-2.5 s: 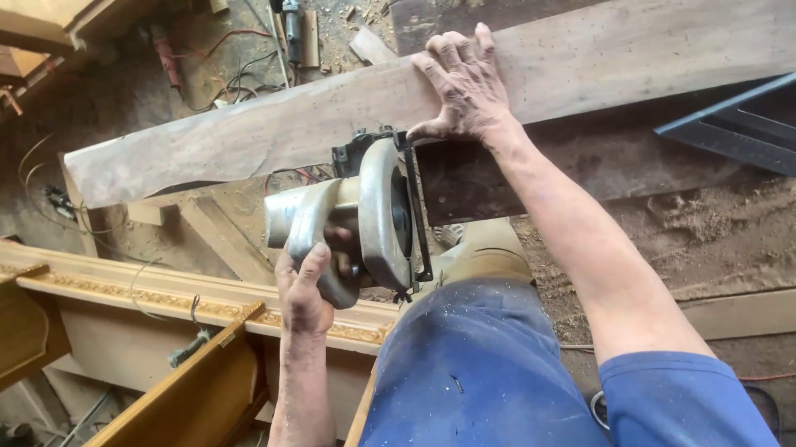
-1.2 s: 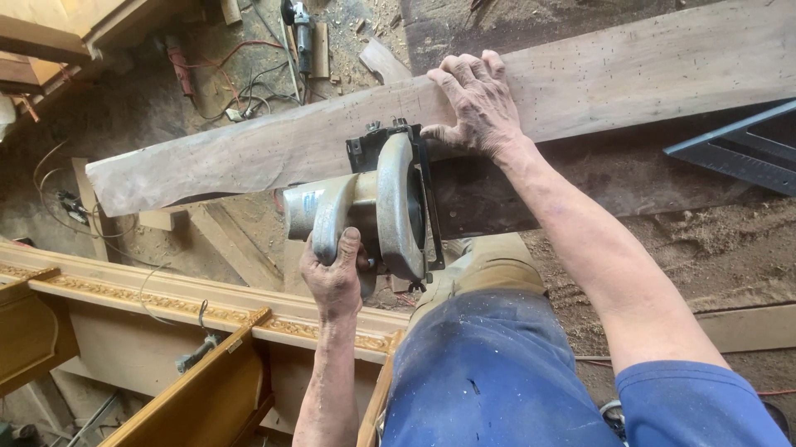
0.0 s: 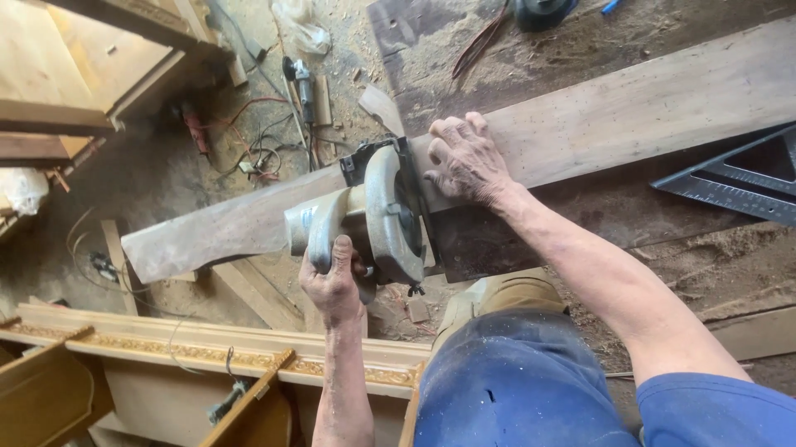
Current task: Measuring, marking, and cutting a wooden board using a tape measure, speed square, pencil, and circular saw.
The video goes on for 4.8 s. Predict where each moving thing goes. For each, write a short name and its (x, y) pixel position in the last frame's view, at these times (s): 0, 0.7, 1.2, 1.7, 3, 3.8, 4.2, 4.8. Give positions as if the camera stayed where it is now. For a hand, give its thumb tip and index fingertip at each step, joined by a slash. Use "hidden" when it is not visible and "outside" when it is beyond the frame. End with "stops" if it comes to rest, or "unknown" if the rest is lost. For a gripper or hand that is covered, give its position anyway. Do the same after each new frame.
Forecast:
silver circular saw: (363, 221) (342, 253) (330, 352) (336, 332) (368, 273) (372, 267) (370, 257) (365, 247)
long wooden board: (479, 155) (479, 155) (519, 132) (502, 136) (449, 155) stops
left hand: (343, 233)/(345, 250) (296, 286)/(294, 270) (302, 367)/(311, 374) (308, 354)/(313, 357) (362, 300)/(356, 287) (368, 294)/(361, 295) (362, 285)/(357, 286) (356, 272)/(350, 274)
right hand: (426, 174)/(441, 156) (487, 196)/(461, 127) (370, 230)/(327, 166) (508, 187)/(483, 122) (419, 196)/(438, 118) (417, 193)/(440, 122) stops

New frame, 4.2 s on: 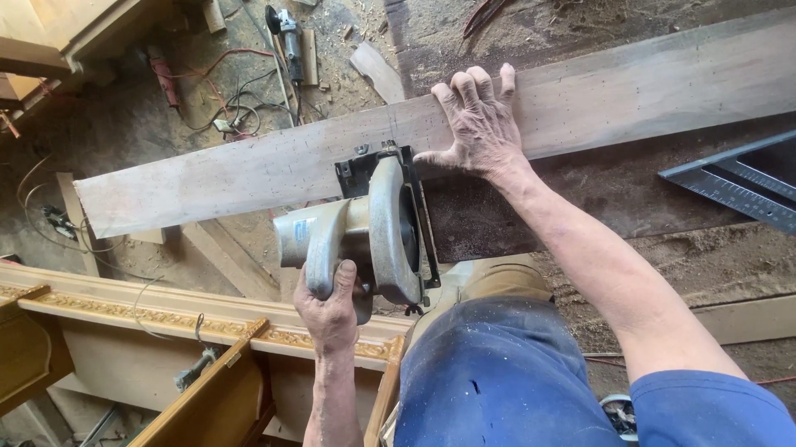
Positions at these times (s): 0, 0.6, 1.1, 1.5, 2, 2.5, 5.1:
silver circular saw: (358, 233) (353, 221) (345, 202) (350, 184) (357, 135) (315, 249) (249, 177)
pair of short wooden boards: (330, 138) (330, 138) (330, 138) (330, 138) (330, 138) (330, 138) (335, 189)
left hand: (348, 264)/(342, 265) (342, 249)/(335, 251) (336, 232)/(329, 238) (330, 214)/(322, 218) (314, 153)/(308, 173) (282, 263)/(274, 257) (338, 189)/(337, 190)
right hand: (412, 161)/(443, 90) (414, 161)/(440, 88) (414, 161)/(439, 86) (415, 163)/(440, 84) (420, 150)/(435, 92) (419, 136)/(432, 76) unknown

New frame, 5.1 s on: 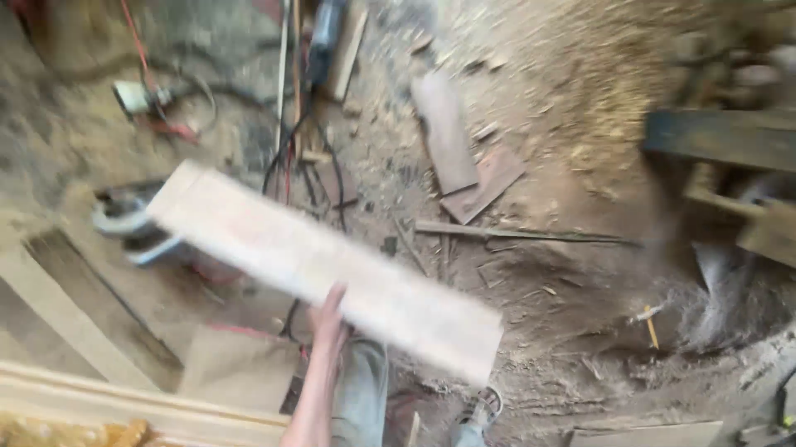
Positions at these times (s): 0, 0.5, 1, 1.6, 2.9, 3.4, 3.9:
pair of short wooden boards: (326, 271) (538, 356) outside outside stops

